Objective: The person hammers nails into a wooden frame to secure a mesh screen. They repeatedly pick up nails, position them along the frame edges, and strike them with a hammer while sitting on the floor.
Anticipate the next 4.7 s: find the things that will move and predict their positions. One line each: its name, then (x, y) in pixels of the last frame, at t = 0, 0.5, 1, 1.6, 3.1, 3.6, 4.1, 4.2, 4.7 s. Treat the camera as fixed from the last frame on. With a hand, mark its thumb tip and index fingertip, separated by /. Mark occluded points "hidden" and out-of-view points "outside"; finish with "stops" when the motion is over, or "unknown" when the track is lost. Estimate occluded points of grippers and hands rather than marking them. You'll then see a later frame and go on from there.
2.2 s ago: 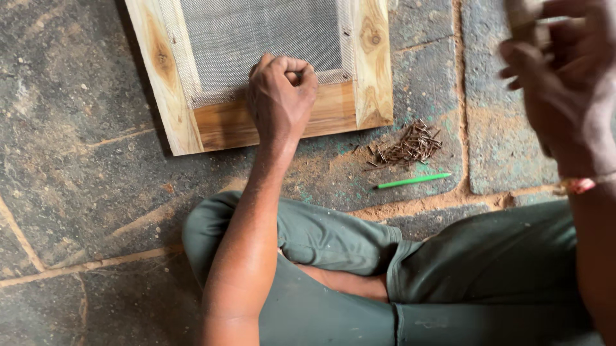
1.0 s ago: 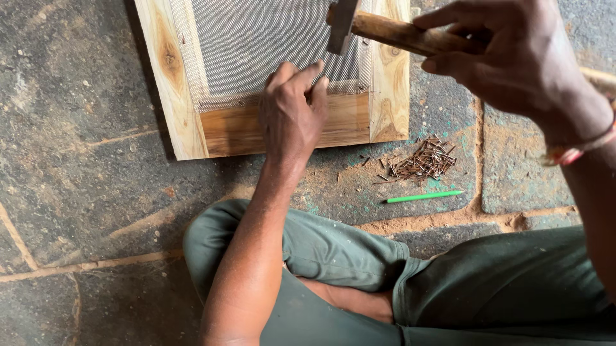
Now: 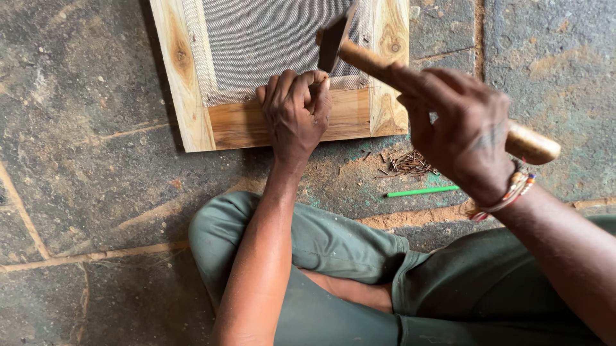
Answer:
hammer with wooden handle: (419, 85) (408, 89) (405, 101) (400, 82) (395, 94) (395, 108) (441, 87) (500, 63) (538, 71)
left hand: (327, 81)/(320, 81) (326, 82)/(319, 85) (298, 87)/(294, 70) (295, 89)/(291, 72) (295, 86)/(292, 69) (290, 87)/(288, 70) (303, 80)/(298, 55) (326, 57)/(315, 22) outside
right hand: (407, 90)/(399, 73) (407, 102)/(401, 84) (399, 108)/(406, 87) (391, 110)/(386, 78) (390, 106)/(371, 76) (396, 115)/(369, 93) (434, 89)/(431, 59) (485, 65)/(501, 29) (536, 66)/(554, 49)

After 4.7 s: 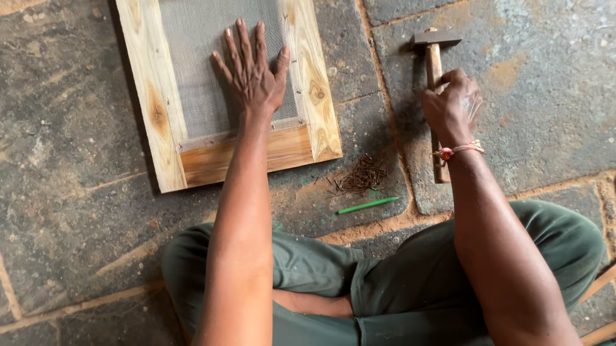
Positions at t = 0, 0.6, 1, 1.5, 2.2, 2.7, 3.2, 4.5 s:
wooden frame with mesh screen: (227, 65) (223, 83) (217, 106) (222, 116) (223, 120) (222, 122) stops
left hand: (286, 52)/(257, 23) (150, 110)/(119, 122) (148, 118)/(113, 130) (153, 122)/(105, 128) (160, 126)/(118, 129) (160, 126)/(120, 130) (156, 132)/(118, 128) (152, 124)/(96, 126)
right hand: (433, 97)/(442, 85) (402, 91)/(398, 92) (353, 146)/(348, 145) (355, 144)/(352, 147) (355, 143)/(356, 139) (358, 139)/(355, 137) (354, 143)/(355, 145) (500, 151)/(509, 154)

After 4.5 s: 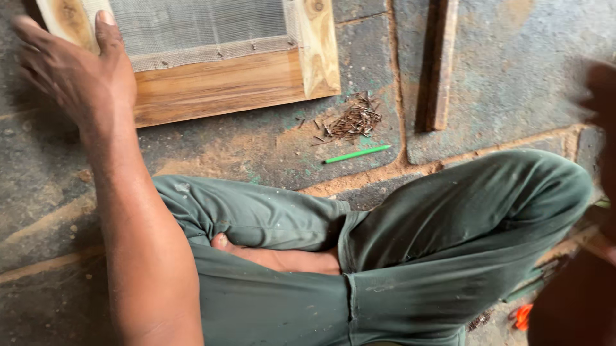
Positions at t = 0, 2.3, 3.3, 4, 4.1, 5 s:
wooden frame with mesh screen: (200, 40) outside outside outside outside outside
left hand: (107, 25)/(14, 9) (192, 39)/(195, 40) (88, 33)/(96, 46) (198, 44)/(211, 45) (200, 48)/(212, 51) (177, 61)/(174, 67)

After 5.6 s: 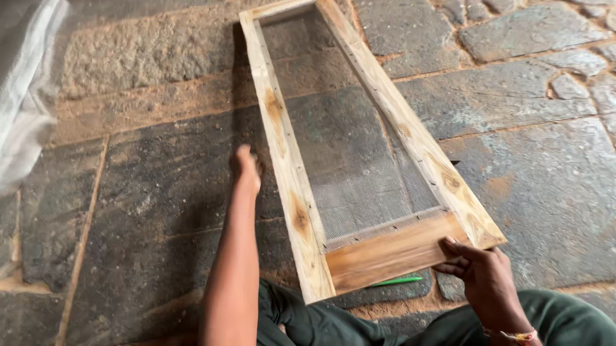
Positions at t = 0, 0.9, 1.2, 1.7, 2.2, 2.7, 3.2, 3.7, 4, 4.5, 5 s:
wooden frame with mesh screen: (335, 120) (331, 165) (311, 206) (219, 237) (214, 214) (214, 214) (220, 212) (236, 203) stops
left hand: (245, 147)/(251, 155) (248, 198)/(237, 211) (249, 286)/(253, 285) (213, 341)/(220, 317) (241, 269)/(249, 254) (240, 281)/(241, 271) (317, 195)/(315, 198) (327, 189)/(327, 193) stops
right hand: (456, 237)/(450, 237) (464, 205)/(462, 195) (398, 165)/(395, 153) (399, 159)/(394, 149) (450, 206)/(440, 207) (418, 235)/(413, 224) (409, 190)/(413, 168) (398, 189)/(394, 181) (344, 197)/(339, 190) (350, 188)/(344, 190) (350, 192)/(343, 191)

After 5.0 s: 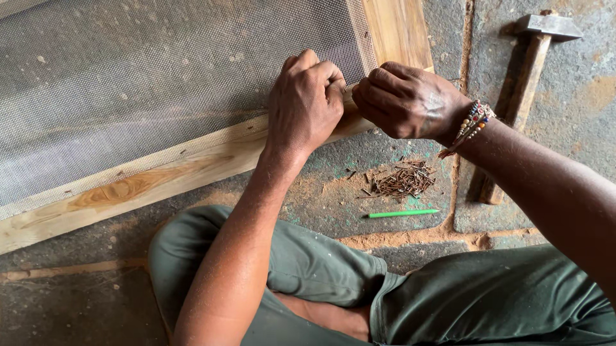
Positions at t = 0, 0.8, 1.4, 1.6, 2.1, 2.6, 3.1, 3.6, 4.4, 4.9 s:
hammer with wooden handle: (524, 98) (524, 98) (524, 98) (523, 103) (472, 117) (435, 119) (443, 112) (433, 126) (456, 91) (436, 118)
left hand: (336, 83)/(333, 90) (340, 84)/(336, 90) (345, 87)/(338, 88) (343, 88)/(339, 88) (335, 91)/(335, 91) (333, 95)/(333, 92) (327, 95)/(329, 85) (313, 91)/(313, 67) (314, 97)/(314, 68) (313, 97)/(313, 67)
right hand: (371, 96)/(361, 92) (368, 97)/(363, 91) (479, 85)/(514, 68) (508, 96)/(531, 99) (449, 118)/(464, 89) (414, 123)/(407, 97) (419, 118)/(411, 96) (416, 122)/(407, 94) (417, 89)/(378, 62) (416, 121)/(404, 98)

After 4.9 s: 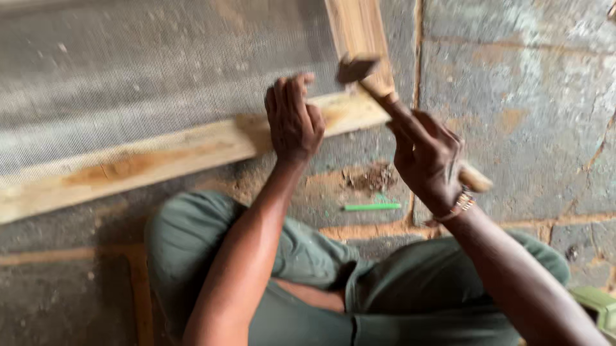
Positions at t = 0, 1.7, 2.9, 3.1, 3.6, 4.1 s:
hammer with wooden handle: (404, 120) (482, 144) (461, 133) (467, 133) (398, 126) (347, 124)
small metal nail: hidden hidden (286, 101) (284, 101) (278, 105) (276, 108)
left hand: (306, 104)/(309, 78) (355, 150)/(370, 157) (283, 101)/(286, 95) (282, 104)/(282, 91) (268, 107)/(271, 93) (267, 107)/(260, 90)
right hand: (390, 123)/(382, 103) (478, 125)/(473, 120) (455, 107)/(460, 99) (460, 106)/(461, 99) (377, 126)/(386, 96) (336, 126)/(331, 99)

